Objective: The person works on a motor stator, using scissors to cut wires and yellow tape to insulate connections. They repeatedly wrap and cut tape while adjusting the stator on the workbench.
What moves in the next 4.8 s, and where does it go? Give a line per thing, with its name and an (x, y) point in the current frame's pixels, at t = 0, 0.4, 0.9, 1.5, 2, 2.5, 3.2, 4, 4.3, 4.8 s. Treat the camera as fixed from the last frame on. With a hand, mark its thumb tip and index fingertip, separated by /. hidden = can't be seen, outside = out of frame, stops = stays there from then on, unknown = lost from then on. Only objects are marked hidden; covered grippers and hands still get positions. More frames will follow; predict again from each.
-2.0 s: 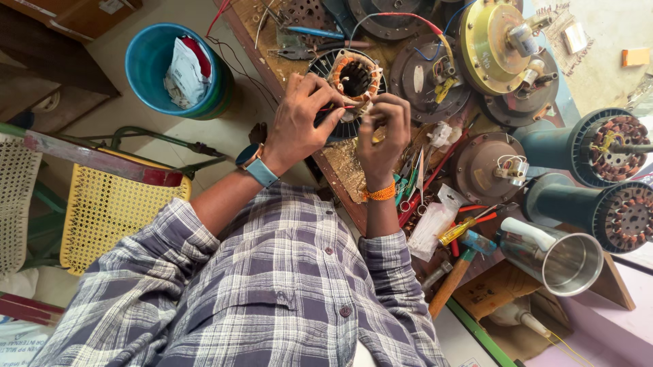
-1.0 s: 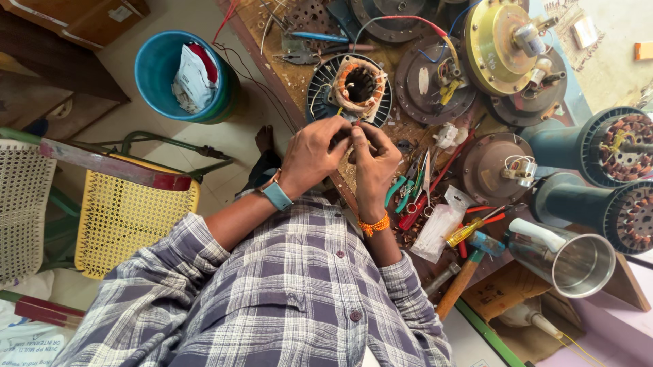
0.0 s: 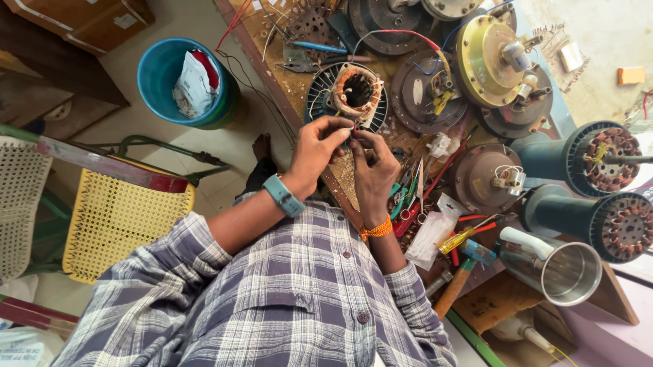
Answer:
left hand: (347, 128)/(353, 126) (345, 122)/(349, 114) (351, 122)/(361, 110) (351, 110)/(355, 100) (360, 123)/(357, 108) (363, 121)/(361, 112) (361, 118)/(365, 110) (360, 115)/(359, 106) (359, 111)/(357, 98) (333, 101)/(337, 93)
right hand: (353, 140)/(356, 130) (358, 137)/(361, 129) (363, 131)/(366, 125) (362, 129)/(364, 123) (355, 136)/(357, 130) (353, 134)/(358, 127) (377, 113)/(372, 113) (349, 138)/(348, 133) (332, 134)/(329, 134) (328, 236)/(328, 227)

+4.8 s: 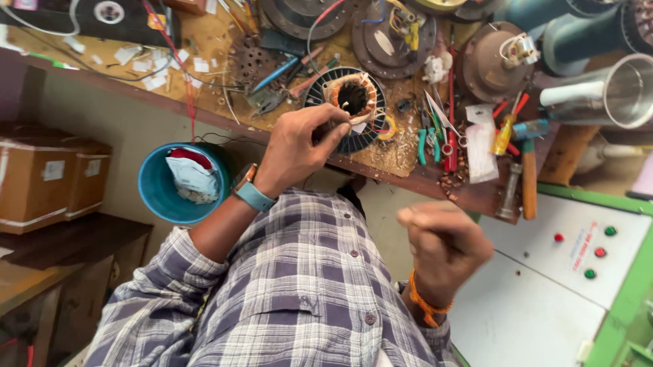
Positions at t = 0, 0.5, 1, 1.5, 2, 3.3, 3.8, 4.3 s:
small copper-wound motor stator: (351, 98) (370, 104) (355, 114) (356, 120) (355, 98) (370, 101) stops
small piece of yellow tape: hidden hidden (427, 199) (371, 144) (363, 153) (395, 129) (391, 121) (389, 119)
left hand: (348, 128)/(346, 119) (379, 105)/(377, 93) (388, 112)/(388, 102) (407, 81)/(398, 70) (356, 123)/(351, 117) (372, 132)/(380, 114) (375, 127)/(375, 116) (378, 127)/(375, 120)
right hand: (433, 240)/(425, 231) outside (434, 194)/(433, 189) (373, 150)/(375, 144) (364, 157)/(363, 150) (395, 132)/(394, 130) (391, 125)/(389, 127) (389, 121)/(385, 123)

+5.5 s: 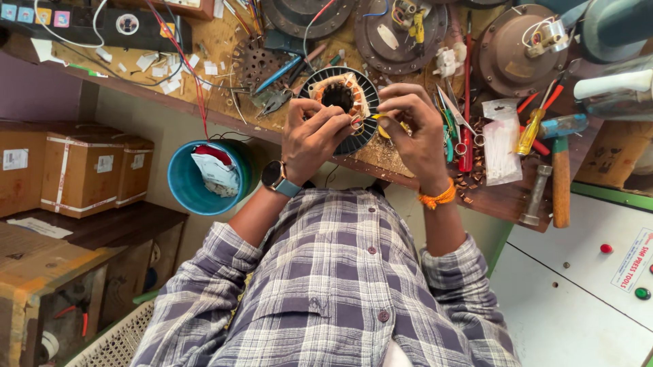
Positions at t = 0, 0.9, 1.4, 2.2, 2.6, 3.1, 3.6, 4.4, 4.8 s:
small copper-wound motor stator: (340, 96) (342, 100) (352, 98) (361, 100) (360, 105) (356, 105) stops
small piece of yellow tape: (377, 117) (375, 113) (378, 110) (379, 114) (374, 130) (369, 123) (365, 125) stops
left hand: (351, 127)/(347, 119) (358, 130)/(358, 116) (371, 126)/(369, 118) (364, 119)/(361, 109) (365, 124)/(368, 111) (365, 119)/(371, 105) (351, 124)/(366, 112) (356, 129)/(362, 118) (355, 128)/(359, 120)
right hand: (379, 118)/(382, 108) (374, 116)/(391, 94) (377, 117)/(405, 81) (380, 115)/(384, 118) (374, 134)/(375, 138) (370, 127)/(375, 131) (365, 130)/(370, 132) (361, 133)/(367, 130) (361, 131)/(366, 126)

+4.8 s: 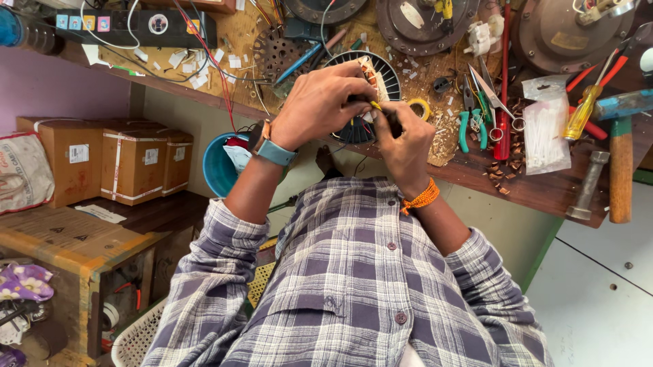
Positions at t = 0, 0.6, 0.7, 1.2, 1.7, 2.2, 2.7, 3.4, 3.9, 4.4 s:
small copper-wound motor stator: (363, 82) (360, 78) (360, 78) (364, 74) (370, 74) (347, 72) stops
small piece of yellow tape: (374, 105) (384, 105) (383, 106) (385, 102) (391, 100) (375, 92) (376, 100) stops
left hand: (367, 107)/(371, 98) (374, 106)/(376, 96) (374, 105)/(375, 95) (375, 100)/(375, 90) (380, 101)/(380, 91) (365, 103)/(368, 92) (373, 93)/(369, 89) (371, 104)/(367, 94) (371, 102)/(367, 96) (371, 109)/(369, 95)
right hand: (375, 111)/(381, 105) (380, 111)/(382, 107) (379, 110)/(383, 105) (376, 117)/(386, 107) (401, 109)/(408, 98) (382, 101)/(386, 93) (380, 101)/(382, 94) (386, 105)/(384, 82) (383, 104)/(381, 92) (389, 101)/(391, 95)

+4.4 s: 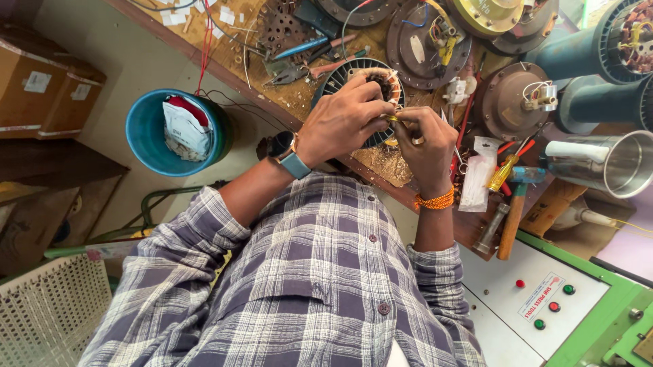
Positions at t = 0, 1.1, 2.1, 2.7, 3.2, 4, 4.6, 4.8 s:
small copper-wound motor stator: (373, 88) (383, 98) (413, 105) (377, 109) (389, 109) (381, 112) stops
metal scissors: (458, 161) (458, 161) (473, 144) (475, 174) (468, 181) (421, 162) (425, 160) (426, 161)
left hand: (385, 124)/(388, 111) (390, 121)/(389, 114) (415, 110)/(412, 104) (406, 112)/(393, 92) (398, 108)/(398, 94) (410, 112)/(417, 96) (414, 111)/(417, 101) (418, 115)/(417, 104)
right hand: (396, 121)/(403, 117) (439, 116)/(431, 118) (466, 175)/(483, 165) (446, 190)/(454, 180) (432, 207)/(430, 187) (400, 199)/(403, 172) (398, 192)/(398, 183) (399, 193)/(399, 186)

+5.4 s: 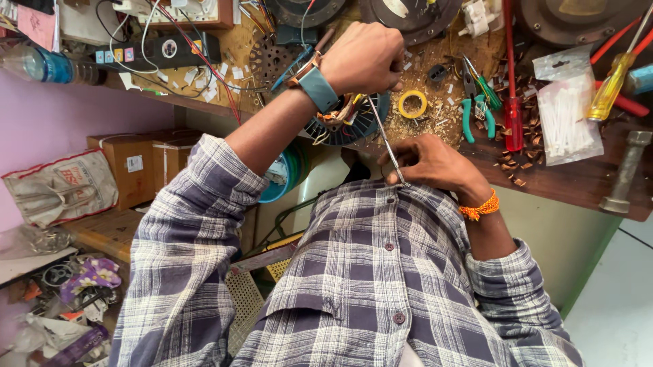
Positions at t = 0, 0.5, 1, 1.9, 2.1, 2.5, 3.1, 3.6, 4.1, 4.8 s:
small copper-wound motor stator: (343, 102) (341, 105) (344, 105) (314, 108) (299, 102) (303, 103) (311, 98) (317, 97) (305, 106) (315, 99)
metal scissors: (386, 141) (381, 139) (373, 139) (436, 82) (404, 91) stops
left hand: (395, 83)/(390, 71) (392, 80)/(386, 70) (402, 86)/(395, 70) (308, 86)/(295, 82) (294, 114)/(290, 88) (292, 115)/(267, 104) (321, 112)/(290, 81) (301, 101)/(306, 77) (323, 141)/(313, 125) (331, 131)/(326, 118)
right hand: (389, 183)/(384, 166) (393, 175)/(394, 169) (390, 175)/(389, 168) (461, 114)/(482, 96) (468, 109)/(470, 96) (362, 75)/(352, 75) (353, 108)/(356, 93) (359, 113)/(353, 105) (339, 119)/(340, 110) (346, 108)/(350, 116)

